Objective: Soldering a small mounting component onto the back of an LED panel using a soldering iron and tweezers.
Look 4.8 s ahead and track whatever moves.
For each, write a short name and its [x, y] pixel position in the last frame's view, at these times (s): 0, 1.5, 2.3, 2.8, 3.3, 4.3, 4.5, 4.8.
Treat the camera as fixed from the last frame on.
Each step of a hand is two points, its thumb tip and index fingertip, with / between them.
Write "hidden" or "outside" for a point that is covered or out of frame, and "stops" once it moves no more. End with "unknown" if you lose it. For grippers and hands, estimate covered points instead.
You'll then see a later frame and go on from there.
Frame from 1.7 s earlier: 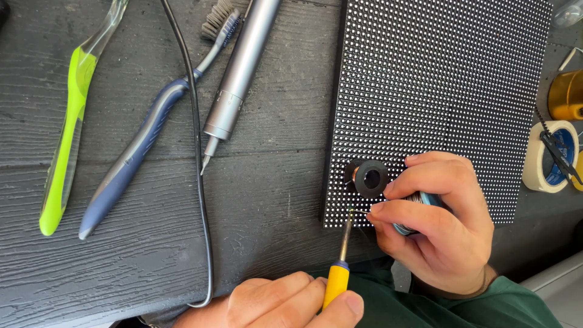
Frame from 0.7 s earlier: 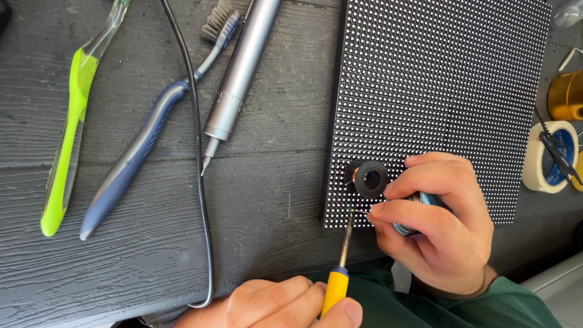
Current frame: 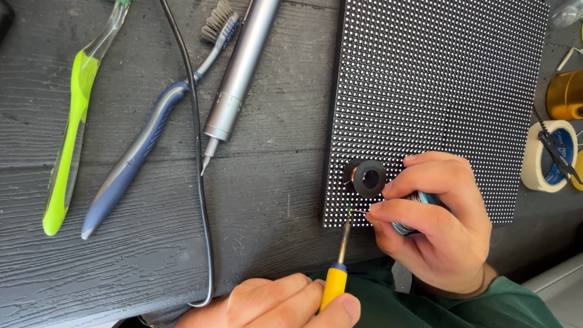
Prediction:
yellow and blue soldering iron: [333, 290] [331, 293] outside outside hidden hidden hidden hidden
light blue solder spool: [414, 209] [413, 208] [486, 186] [497, 143] stops
gold soldering tip cleaner: [567, 96] [567, 96] [567, 96] [567, 96] outside [582, 187] outside [547, 49]
left hand: [322, 292]/[340, 305] [328, 296]/[347, 302] outside/[337, 319] outside unknown
right hand: [376, 211]/[378, 209] [375, 207]/[377, 208] outside/[569, 206] outside outside outside outside outside

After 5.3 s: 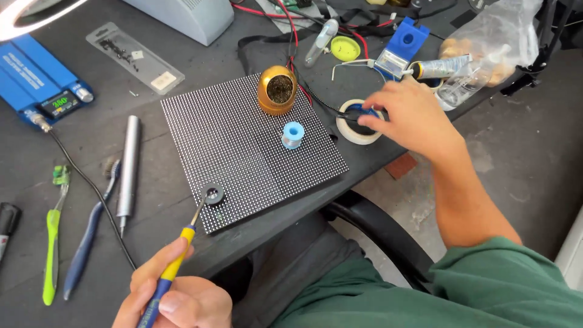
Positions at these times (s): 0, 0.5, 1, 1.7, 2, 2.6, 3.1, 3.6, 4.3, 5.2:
yellow and blue soldering iron: [166, 281] [145, 298] [131, 293] [194, 263] [195, 262] [199, 260] [204, 256] [209, 257] [213, 256] [216, 258]
black tweezers: [359, 115] [378, 121] [255, 180] [256, 184] [257, 185] [259, 185] stops
left hand: [160, 299]/[144, 284] [149, 300]/[137, 288] [141, 300]/[126, 288] [194, 284]/[195, 262] [201, 272]/[193, 258] [206, 265]/[199, 255] [212, 255]/[205, 251] [211, 266]/[208, 253] [216, 258]/[213, 250] [219, 261]/[216, 253]
right hand: [359, 119]/[366, 110] [356, 128]/[344, 127] [205, 202]/[211, 194] [210, 197]/[214, 193] [211, 196]/[215, 192] [216, 196]/[217, 193] [215, 196]/[216, 192] [216, 196]/[217, 192] stops

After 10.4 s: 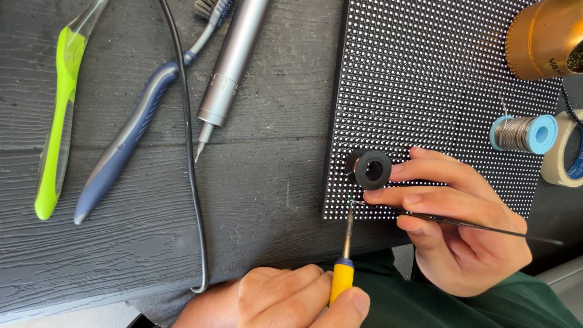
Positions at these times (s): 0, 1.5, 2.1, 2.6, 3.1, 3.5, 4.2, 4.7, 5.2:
yellow and blue soldering iron: [342, 286] [334, 287] [326, 310] outside hidden hidden outside outside outside
black tweezers: [462, 223] [466, 221] [499, 228] outside outside outside outside outside outside
left hand: [335, 288]/[355, 291] [330, 297]/[345, 293] [330, 321]/[341, 308] outside unknown
right hand: [417, 222]/[411, 204] [420, 222]/[412, 203] [448, 224]/[443, 203] outside outside outside outside outside outside

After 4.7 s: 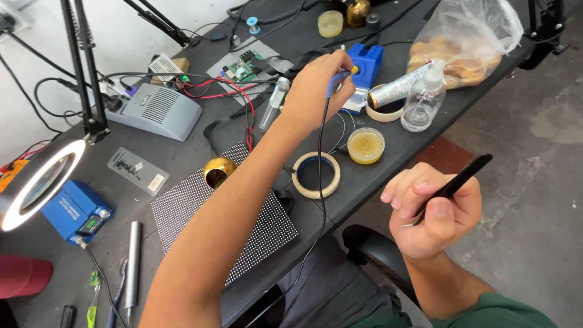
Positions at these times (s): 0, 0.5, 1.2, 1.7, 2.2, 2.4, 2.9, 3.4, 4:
black tweezers: [449, 189] [425, 201] hidden hidden hidden hidden [318, 278] [305, 291] [286, 310]
left hand: [349, 82]/[346, 76] [344, 96]/[348, 79] outside/[77, 326] outside outside outside outside outside outside
right hand: [439, 199]/[423, 191] [414, 215]/[401, 206] [340, 241]/[336, 250] unknown

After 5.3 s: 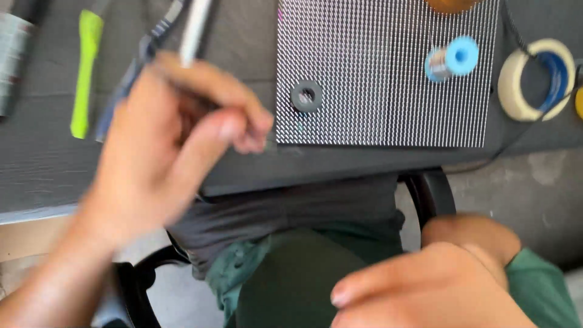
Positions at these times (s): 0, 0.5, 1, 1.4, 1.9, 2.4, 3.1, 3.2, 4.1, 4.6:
black tweezers: [205, 98] [254, 75] [238, 69] [221, 43] [238, 60] [255, 82] [261, 89] stops
small black copper wire spool: [306, 96] [306, 96] [306, 96] [306, 96] [313, 106] [319, 115] stops
left hand: [238, 115]/[254, 121] [267, 94]/[276, 90] [260, 103]/[259, 92] [235, 79]/[241, 60] [239, 94]/[247, 75] [247, 95]/[258, 81] [250, 94]/[261, 84] stops
right hand: [370, 297]/[364, 320] [334, 257]/[334, 278] [325, 258]/[331, 263] [311, 126]/[310, 116] [303, 107]/[302, 101] [307, 118]/[314, 103] stops

